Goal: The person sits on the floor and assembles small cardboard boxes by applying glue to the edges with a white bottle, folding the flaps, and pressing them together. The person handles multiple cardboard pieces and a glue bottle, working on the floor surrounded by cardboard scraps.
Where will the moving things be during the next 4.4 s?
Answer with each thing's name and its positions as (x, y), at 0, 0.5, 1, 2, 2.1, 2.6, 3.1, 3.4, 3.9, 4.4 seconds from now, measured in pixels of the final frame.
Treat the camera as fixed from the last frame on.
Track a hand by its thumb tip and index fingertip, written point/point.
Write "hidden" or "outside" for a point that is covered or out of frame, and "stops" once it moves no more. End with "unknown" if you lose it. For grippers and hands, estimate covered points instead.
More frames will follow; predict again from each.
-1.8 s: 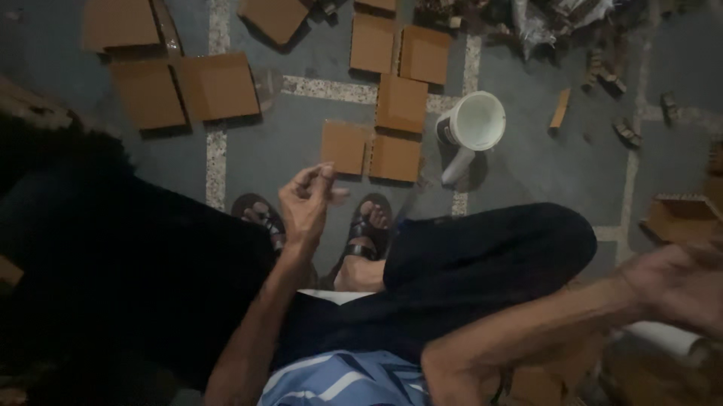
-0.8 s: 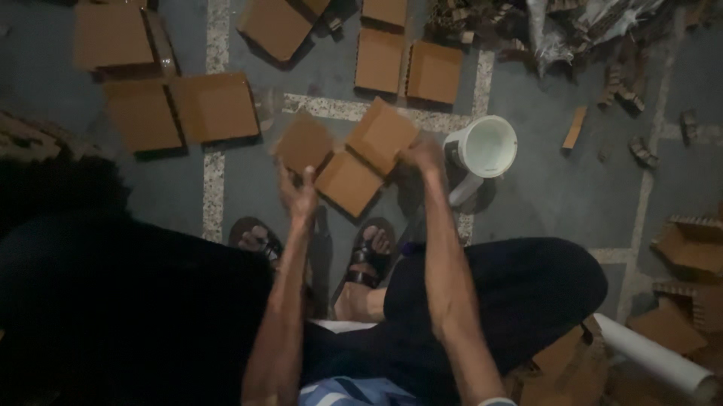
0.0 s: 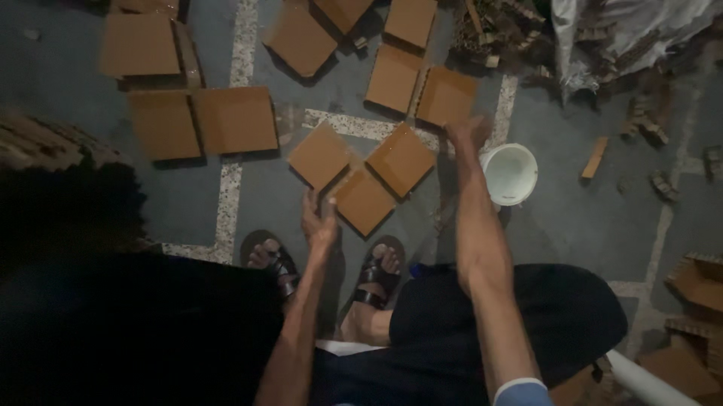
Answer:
three-panel L-shaped cardboard piece: (415, 70) (414, 64) (425, 51) (351, 225) (341, 217) (330, 200) (328, 204) (334, 207) (335, 218) (336, 223)
left hand: (333, 198)/(308, 185) (342, 203)/(314, 185) (323, 197)/(310, 198) (307, 214)/(277, 222) (320, 221)/(282, 226) (329, 230)/(287, 224) (311, 175)/(297, 153) (328, 160)/(315, 143) (333, 205)/(342, 187) (340, 208)/(348, 190)
right hand: (442, 117)/(475, 114) (436, 113)/(456, 112) (487, 82)/(504, 67) (388, 225)/(407, 207) (379, 221)/(396, 205) (359, 220)/(381, 199) (350, 227)/(364, 215) stops

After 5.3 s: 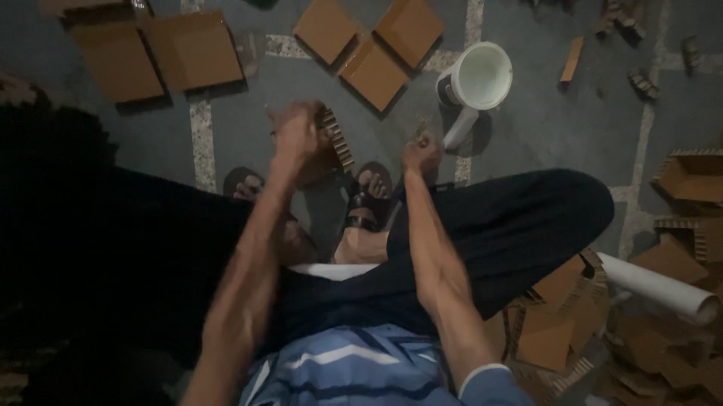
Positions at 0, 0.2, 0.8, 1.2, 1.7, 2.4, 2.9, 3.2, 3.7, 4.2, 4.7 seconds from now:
three-panel L-shaped cardboard piece: (319, 147) (319, 142) (316, 146) (314, 145) (316, 148) (310, 149) (310, 151) (317, 146) (320, 140) (317, 104) (290, 92)
thin rubber band: (423, 132) (422, 132) (418, 131) (332, 124) (333, 122) (307, 150) (316, 152) hidden hidden hidden hidden
left hand: (319, 131)/(319, 109) (321, 132)/(319, 109) (327, 135)/(319, 115) (336, 137)/(317, 103) (329, 129)/(324, 121) (260, 146)/(258, 121) (264, 146)/(257, 140) (336, 130)/(272, 89) (333, 123)/(274, 82) (344, 134)/(316, 112) (294, 116)/(283, 103)
right hand: (417, 141)/(422, 136) (417, 138)/(422, 138) (416, 130)/(413, 129) (340, 124)/(337, 122) (342, 124)/(340, 121) (344, 148)/(338, 93) (341, 153)/(335, 112) (347, 152)/(339, 118) (338, 158)/(348, 135) (340, 150)/(346, 144) (316, 161)/(316, 136)

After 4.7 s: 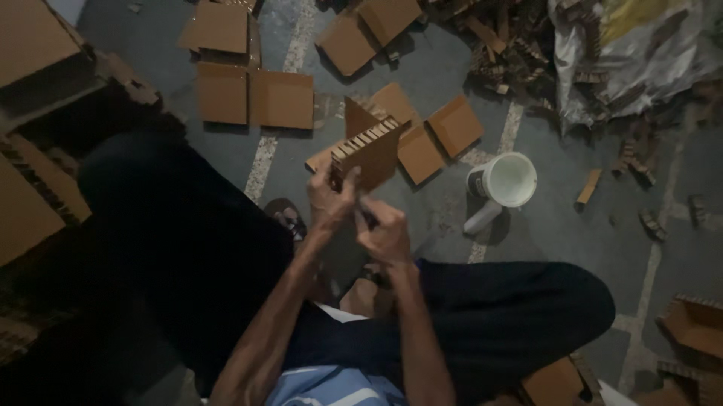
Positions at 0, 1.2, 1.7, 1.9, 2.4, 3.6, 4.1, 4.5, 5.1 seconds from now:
three-panel L-shaped cardboard piece: (361, 149) (390, 216) (382, 205) (388, 211) (391, 209) (394, 217) (392, 216) (390, 215) (388, 211)
thin rubber band: hidden (406, 216) (395, 219) (403, 212) (404, 216) (406, 227) stops
left hand: (357, 168)/(348, 157) (386, 204)/(384, 185) (374, 190)/(374, 176) (381, 197)/(382, 180) (383, 196)/(383, 181) (390, 203)/(388, 187) (389, 201)/(387, 183) (388, 202)/(384, 186) (382, 193)/(380, 177)
right hand: (364, 209)/(369, 189) (537, 205)/(515, 127) (507, 246)/(499, 160) (525, 202)/(523, 123) (554, 214)/(534, 134) (529, 199)/(528, 124) (524, 187)/(527, 112) (535, 167)/(537, 99) (514, 172)/(514, 98)

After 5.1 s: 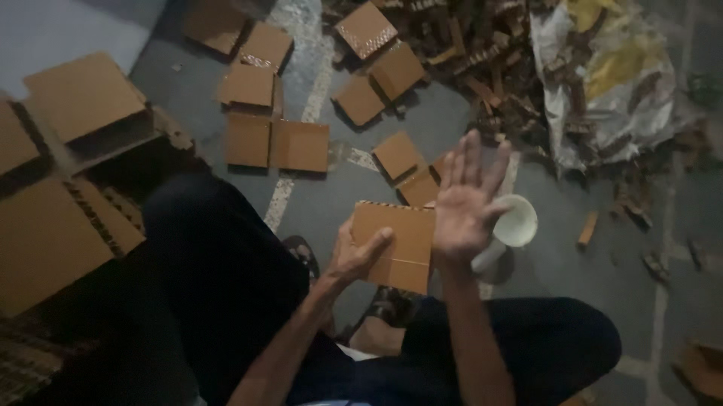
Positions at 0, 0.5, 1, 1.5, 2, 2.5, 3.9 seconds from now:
three-panel L-shaped cardboard piece: (394, 246) (388, 239) (392, 241) (375, 221) (383, 228) (397, 231) (396, 220)
thin rubber band: (407, 262) (401, 254) (404, 257) (399, 246) (394, 235) (409, 233) (398, 238)
left hand: (388, 229)/(386, 215) (383, 224)/(379, 211) (386, 229)/(382, 213) (364, 207)/(367, 198) (373, 210)/(377, 205) (387, 215)/(388, 203) (369, 204)/(375, 202)
right hand: (508, 206)/(503, 142) (501, 188)/(493, 123) (508, 189)/(495, 127) (471, 244)/(466, 168) (486, 201)/(481, 130) (512, 209)/(511, 138) (466, 229)/(493, 164)

